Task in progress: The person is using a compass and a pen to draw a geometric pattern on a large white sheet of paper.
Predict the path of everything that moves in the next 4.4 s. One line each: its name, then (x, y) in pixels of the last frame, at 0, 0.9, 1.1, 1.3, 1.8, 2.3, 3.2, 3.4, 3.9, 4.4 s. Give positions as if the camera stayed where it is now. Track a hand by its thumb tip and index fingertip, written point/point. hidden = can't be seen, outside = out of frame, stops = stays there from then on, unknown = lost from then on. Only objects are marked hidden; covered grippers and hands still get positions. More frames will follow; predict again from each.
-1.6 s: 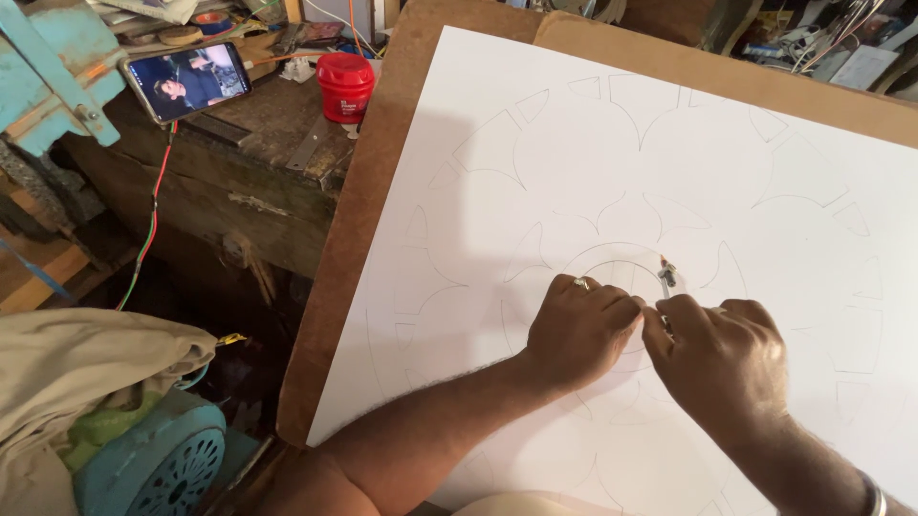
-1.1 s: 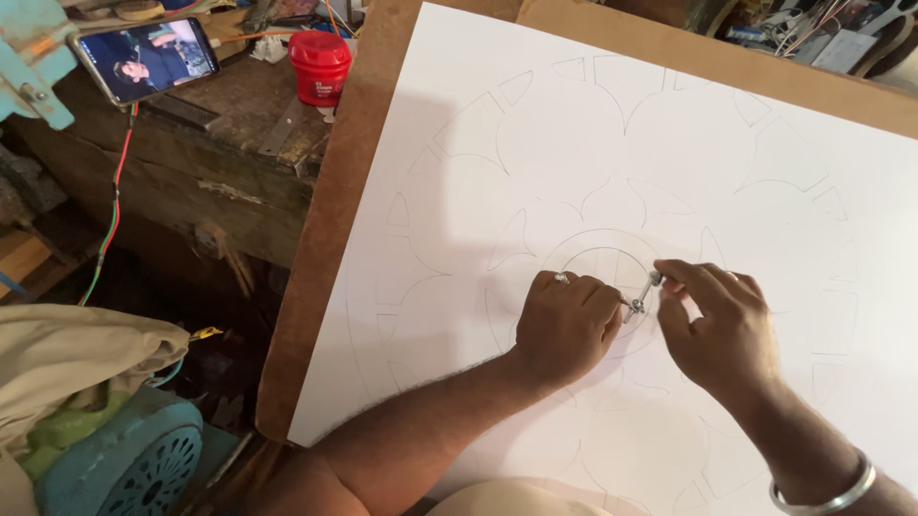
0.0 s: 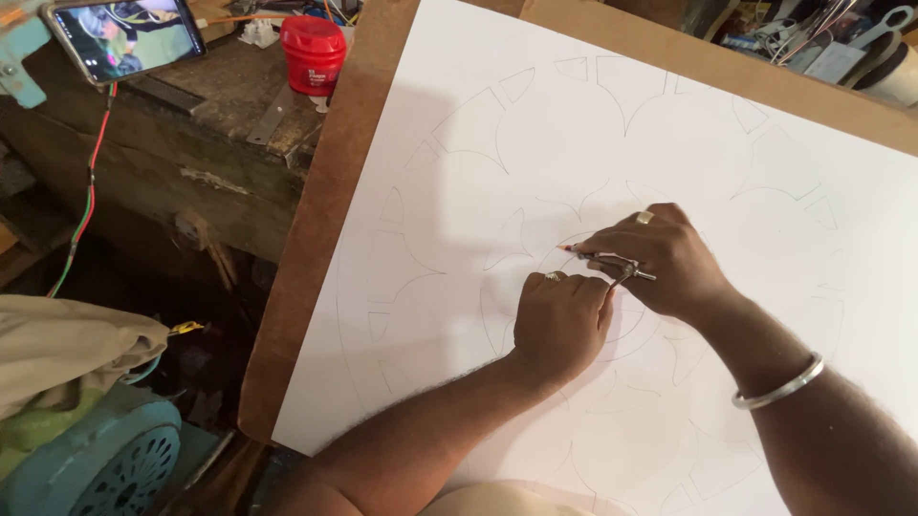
small metal drawing compass: (610, 265) (645, 324) (632, 332) (621, 340) (606, 346) (629, 345) (619, 479) (617, 474) (609, 470) (605, 455)
left hand: (612, 296)/(596, 309) (598, 306)/(599, 314) (600, 303)/(594, 314) (602, 310)/(591, 316) (596, 311)/(576, 322) (603, 311)/(585, 320) (607, 498)/(598, 491) (611, 504)/(604, 498) outside (613, 500)/(604, 496)
right hand: (592, 273)/(575, 256) (661, 324)/(674, 333) (627, 352)/(645, 361) (590, 367)/(611, 375) (558, 355)/(570, 357) (625, 374)/(640, 375) outside/(629, 515) outside/(632, 512) (614, 514)/(627, 509) (615, 501)/(620, 493)

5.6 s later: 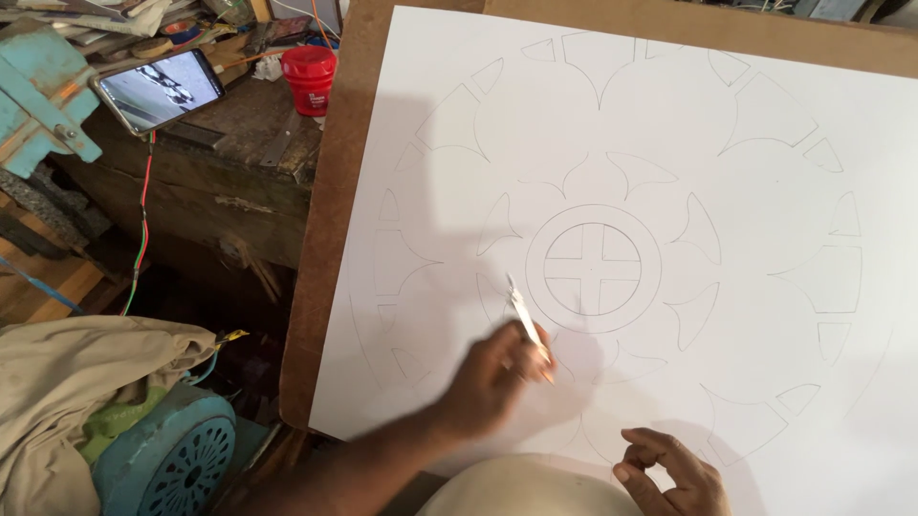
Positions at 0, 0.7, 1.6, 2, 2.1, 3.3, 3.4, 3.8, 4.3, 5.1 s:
small metal drawing compass: (526, 324) (257, 48) hidden hidden hidden hidden hidden hidden hidden hidden
left hand: (536, 351)/(545, 353) (244, 56)/(241, 71) (307, 238)/(293, 222) (496, 495)/(520, 473) (498, 496)/(518, 485) (337, 353)/(306, 336) (336, 351)/(307, 337) (339, 347)/(312, 344) (360, 357)/(328, 341) (650, 458)/(682, 385)
right hand: (621, 465)/(633, 435) (625, 464)/(632, 449) (704, 467)/(716, 461) (733, 515)/(742, 498) outside/(738, 500) (833, 487)/(845, 458) (834, 488)/(847, 457) unknown

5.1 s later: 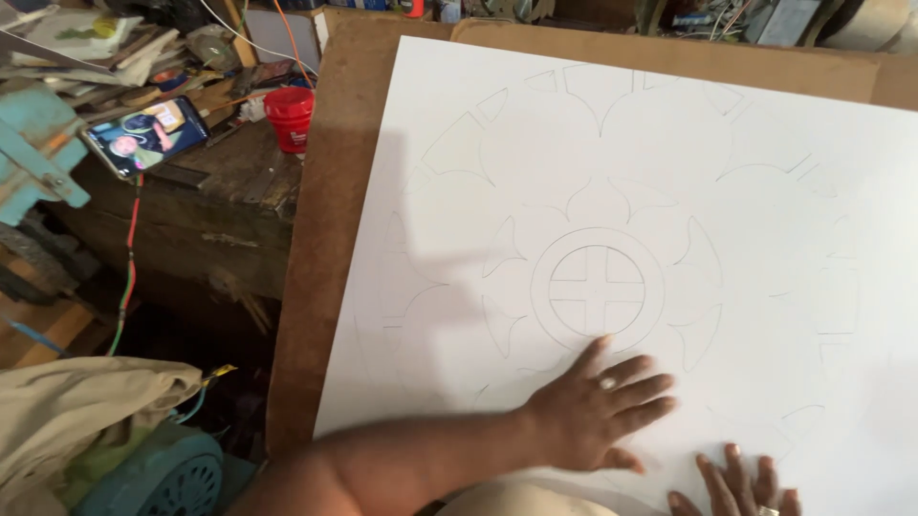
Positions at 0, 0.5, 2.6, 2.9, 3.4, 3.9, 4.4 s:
left hand: (641, 468)/(666, 393) (389, 129)/(374, 124) unknown
right hand: (679, 488)/(705, 462) (671, 469)/(692, 449) (674, 475)/(693, 458) (673, 478)/(691, 461) (672, 487)/(688, 467) (690, 483)/(715, 459) (705, 442)/(735, 398)

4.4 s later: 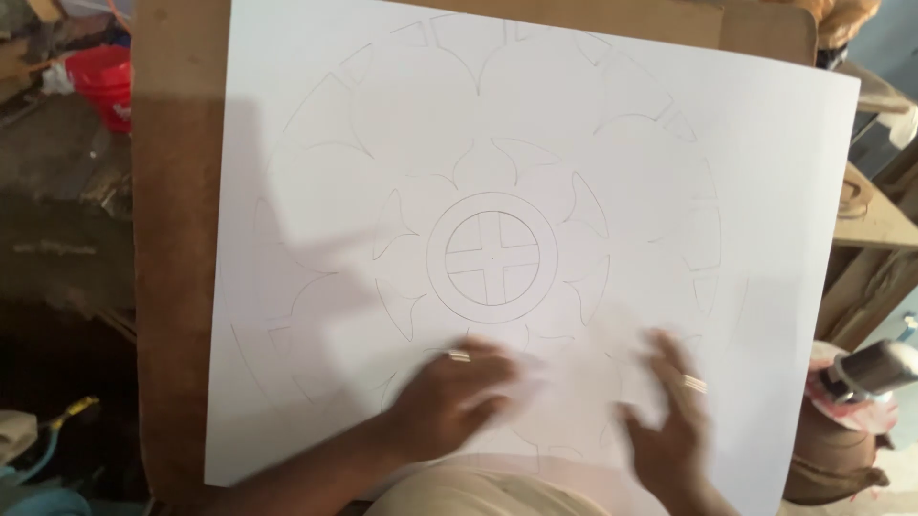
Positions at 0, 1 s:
large white paper sheet with geometric pattern: (524, 261) (495, 266)
left hand: (502, 412)/(514, 384) (412, 449)/(422, 408)
right hand: (617, 405)/(640, 359) (792, 411)/(802, 384)

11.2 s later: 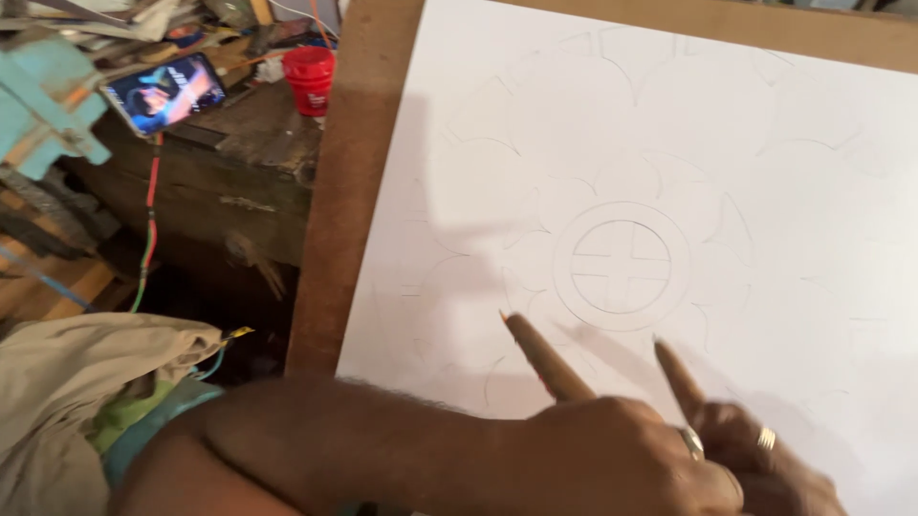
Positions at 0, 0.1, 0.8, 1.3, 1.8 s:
large wooden compass: (638, 423) (655, 415) (695, 420) (693, 415) (689, 414)
left hand: outside outside (560, 454)/(556, 425) (472, 431)/(481, 368) (483, 444)/(495, 370)

